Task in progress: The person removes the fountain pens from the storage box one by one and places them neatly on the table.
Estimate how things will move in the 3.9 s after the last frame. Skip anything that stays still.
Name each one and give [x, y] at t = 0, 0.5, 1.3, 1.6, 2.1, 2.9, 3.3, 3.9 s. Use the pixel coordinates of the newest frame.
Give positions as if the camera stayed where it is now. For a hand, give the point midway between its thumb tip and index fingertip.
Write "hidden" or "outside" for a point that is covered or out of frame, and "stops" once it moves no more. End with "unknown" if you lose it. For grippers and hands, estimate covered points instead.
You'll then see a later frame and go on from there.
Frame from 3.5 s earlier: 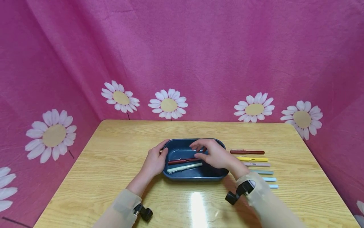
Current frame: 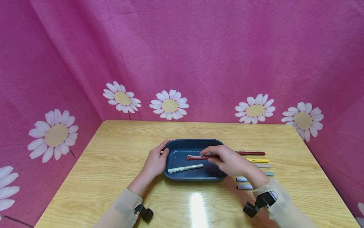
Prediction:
dark red fountain pen: [204, 158] [217, 161] [242, 172] [251, 178] [259, 187] [262, 197] [264, 196] [268, 195]
right hand: [205, 156] [218, 159] [239, 170] [247, 176] [253, 184] [257, 193] [259, 192] [258, 187]

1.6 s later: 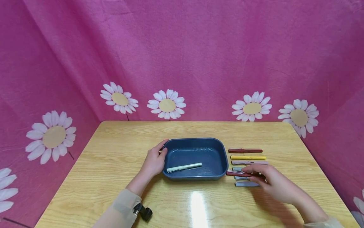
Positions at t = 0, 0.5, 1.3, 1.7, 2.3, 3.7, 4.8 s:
dark red fountain pen: [245, 175] [253, 183] [256, 192] [257, 191] [257, 188] stops
right hand: [244, 173] [250, 181] [254, 190] [256, 189] [255, 184] [208, 158] [189, 159]

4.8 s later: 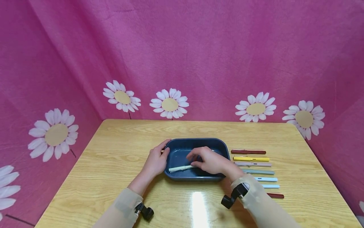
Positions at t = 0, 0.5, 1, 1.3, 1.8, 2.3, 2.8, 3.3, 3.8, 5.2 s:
pale mint green fountain pen: [187, 167] [187, 167] [187, 167] [188, 164] [189, 161] [194, 161] [208, 162] [226, 168] [244, 177] [259, 202]
right hand: [191, 159] [188, 162] [189, 164] [189, 161] [191, 159] [197, 159] [211, 161] [228, 168] [244, 176] [260, 200]

